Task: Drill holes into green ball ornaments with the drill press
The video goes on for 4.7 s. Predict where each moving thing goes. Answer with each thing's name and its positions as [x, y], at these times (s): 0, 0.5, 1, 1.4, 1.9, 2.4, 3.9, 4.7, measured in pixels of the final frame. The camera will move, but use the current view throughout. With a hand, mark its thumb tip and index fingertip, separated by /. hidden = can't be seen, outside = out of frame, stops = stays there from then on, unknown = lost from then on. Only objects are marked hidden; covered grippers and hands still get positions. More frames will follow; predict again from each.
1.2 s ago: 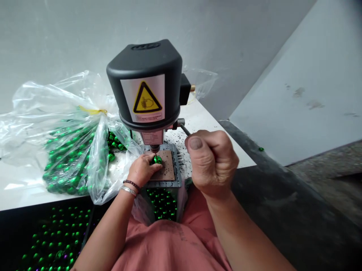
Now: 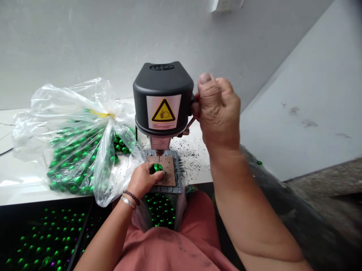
drill press lever with red knob: [196, 115] [198, 105] [198, 105] [200, 105] [202, 106] [202, 106] [190, 151] [198, 117]
green ball ornament: hidden [144, 179] [148, 169] [151, 168] [155, 165] [160, 164] [158, 166] [156, 169]
left hand: [162, 173]/[160, 170] [143, 161]/[149, 169] [155, 171]/[152, 164] [158, 171]/[153, 163] [159, 169]/[156, 160] [163, 169]/[162, 161] [162, 171]/[162, 169] [159, 175]/[159, 170]
right hand: [208, 78]/[202, 103] [209, 73]/[206, 97] [209, 75]/[209, 98] [209, 75]/[213, 98] [214, 76]/[217, 99] [215, 74]/[217, 97] [197, 162]/[194, 161] [210, 93]/[201, 114]

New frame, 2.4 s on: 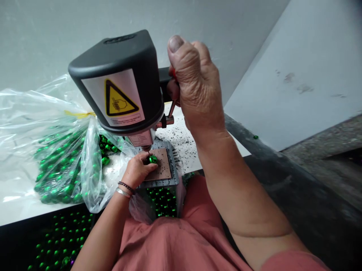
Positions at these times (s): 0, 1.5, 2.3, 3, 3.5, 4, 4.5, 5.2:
drill press lever with red knob: [174, 87] [170, 145] [169, 102] [169, 96] [171, 104] [175, 117] [175, 117] [193, 113]
green ball ornament: hidden hidden hidden hidden hidden [111, 154] [126, 165] [146, 177]
green ball ornament: hidden hidden hidden hidden hidden hidden [123, 182] [137, 198]
left hand: [156, 164]/[154, 155] [155, 166]/[155, 164] [152, 171]/[152, 166] [106, 136]/[99, 131] [119, 155]/[117, 148] [115, 155]/[110, 146] [121, 157]/[128, 154] [141, 169]/[150, 171]
right hand: [178, 36]/[191, 72] [180, 157]/[176, 156] [173, 65]/[173, 98] [172, 62]/[171, 90] [173, 81]/[171, 98] [179, 101]/[177, 110] [182, 103]/[178, 111] [183, 109]/[179, 114]

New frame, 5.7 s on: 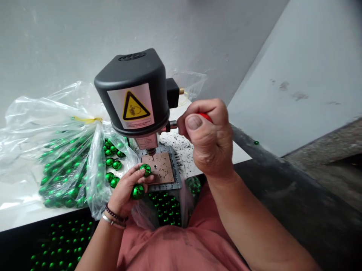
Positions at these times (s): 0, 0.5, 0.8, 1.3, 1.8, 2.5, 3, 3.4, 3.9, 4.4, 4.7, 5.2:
drill press lever with red knob: [198, 120] [200, 120] [201, 121] [199, 122] [195, 142] [180, 144] [182, 147] [182, 116] [183, 117] [185, 119] stops
green ball ornament: [145, 171] [150, 164] [152, 164] [154, 164] [155, 164] [155, 164] [155, 165] [157, 190] hidden hidden hidden hidden
green ball ornament: [137, 191] [143, 167] hidden hidden hidden hidden hidden hidden [143, 173] [143, 164] [149, 164] [153, 163]
left hand: [146, 170]/[144, 165] [154, 166]/[150, 160] [156, 167]/[153, 161] [158, 168]/[155, 158] [158, 167]/[156, 160] [158, 169]/[155, 161] [158, 169]/[155, 163] [160, 191]/[160, 185] [140, 167]/[142, 166] [148, 167]/[145, 158] [153, 168]/[151, 159] [157, 167]/[155, 158]
right hand: [188, 116]/[184, 120] [191, 120]/[185, 120] [191, 122]/[187, 121] [189, 123]/[187, 123] [183, 139]/[185, 146] [186, 157]/[183, 155] [190, 141]/[184, 145] [192, 89]/[182, 112] [192, 92]/[183, 111] [194, 98]/[184, 111] [193, 100]/[184, 113] [193, 104]/[183, 114]

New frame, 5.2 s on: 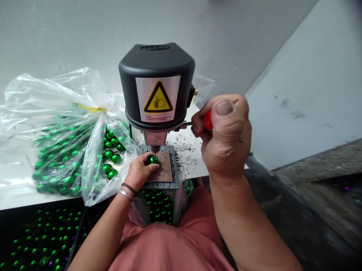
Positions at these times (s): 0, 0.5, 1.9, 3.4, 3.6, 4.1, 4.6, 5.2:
drill press lever with red knob: [206, 120] [208, 142] [200, 106] [203, 121] [204, 123] [205, 125] [206, 125] [204, 147]
green ball ornament: [153, 160] [155, 162] [152, 170] hidden hidden hidden hidden hidden
green ball ornament: hidden hidden hidden [144, 163] [146, 161] [149, 158] [155, 161] [156, 161]
left hand: [158, 165]/[156, 156] [158, 168]/[156, 155] [158, 177]/[158, 170] [146, 162]/[146, 159] [150, 161]/[149, 158] [154, 161]/[151, 156] [157, 166]/[155, 156] [159, 166]/[157, 159]
right hand: [221, 103]/[203, 113] [200, 138]/[200, 144] [219, 70]/[207, 102] [219, 105]/[203, 114] [220, 106]/[205, 116] [220, 108]/[206, 118] [219, 111]/[206, 120] [191, 147]/[198, 153]

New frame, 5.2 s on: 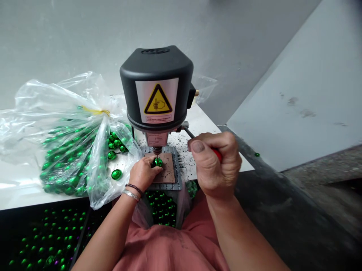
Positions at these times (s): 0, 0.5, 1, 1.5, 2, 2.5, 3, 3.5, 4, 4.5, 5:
drill press lever with red knob: [205, 148] [191, 147] [201, 114] [202, 115] [203, 116] [204, 119] [203, 124] [208, 143] [192, 143] [202, 124] [202, 124]
green ball ornament: [158, 163] [157, 163] [159, 188] hidden hidden hidden hidden hidden hidden hidden hidden
green ball ornament: hidden hidden hidden [145, 167] [151, 163] [156, 162] [155, 161] [158, 163] [158, 163] [156, 166] hidden
left hand: [161, 168]/[159, 160] [161, 168]/[159, 161] [161, 192]/[163, 182] [151, 169]/[150, 160] [155, 164]/[155, 160] [160, 166]/[159, 158] [158, 165]/[158, 157] [161, 168]/[161, 158] [161, 168]/[160, 161] [160, 172]/[160, 165] [123, 168]/[126, 162]
right hand: [192, 149]/[198, 154] [192, 159]/[192, 159] [212, 78]/[208, 107] [213, 86]/[207, 110] [216, 87]/[208, 111] [216, 90]/[210, 113] [217, 93]/[208, 113] [197, 142]/[196, 149] [196, 154]/[192, 160] [219, 96]/[199, 126] [214, 95]/[200, 123]

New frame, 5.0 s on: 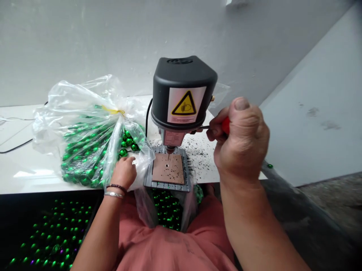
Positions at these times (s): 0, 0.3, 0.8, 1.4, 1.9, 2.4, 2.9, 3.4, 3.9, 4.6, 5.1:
drill press lever with red knob: [223, 126] [223, 127] [223, 131] [224, 134] [225, 134] [223, 134] [225, 133] [226, 133] [225, 133] [222, 150] [210, 155]
green ball ornament: [123, 154] [123, 152] [130, 157] [163, 167] [165, 166] [163, 167] [166, 164] [167, 161] stops
left hand: [135, 165]/[138, 160] [129, 159]/[129, 153] [132, 159]/[131, 153] [164, 169]/[162, 160] [164, 171]/[162, 157] [163, 172]/[162, 161] [167, 164]/[166, 160] [169, 162]/[167, 158] [170, 166]/[168, 159] [171, 167]/[169, 161] [171, 168]/[168, 165]
right hand: [238, 101]/[220, 125] [242, 106]/[220, 126] [240, 114]/[221, 130] [238, 120]/[221, 130] [238, 122]/[223, 132] [239, 123]/[223, 133] [239, 122]/[223, 133] [237, 125]/[224, 134] [237, 124]/[223, 134] [213, 151]/[213, 154] [217, 158]/[211, 160]

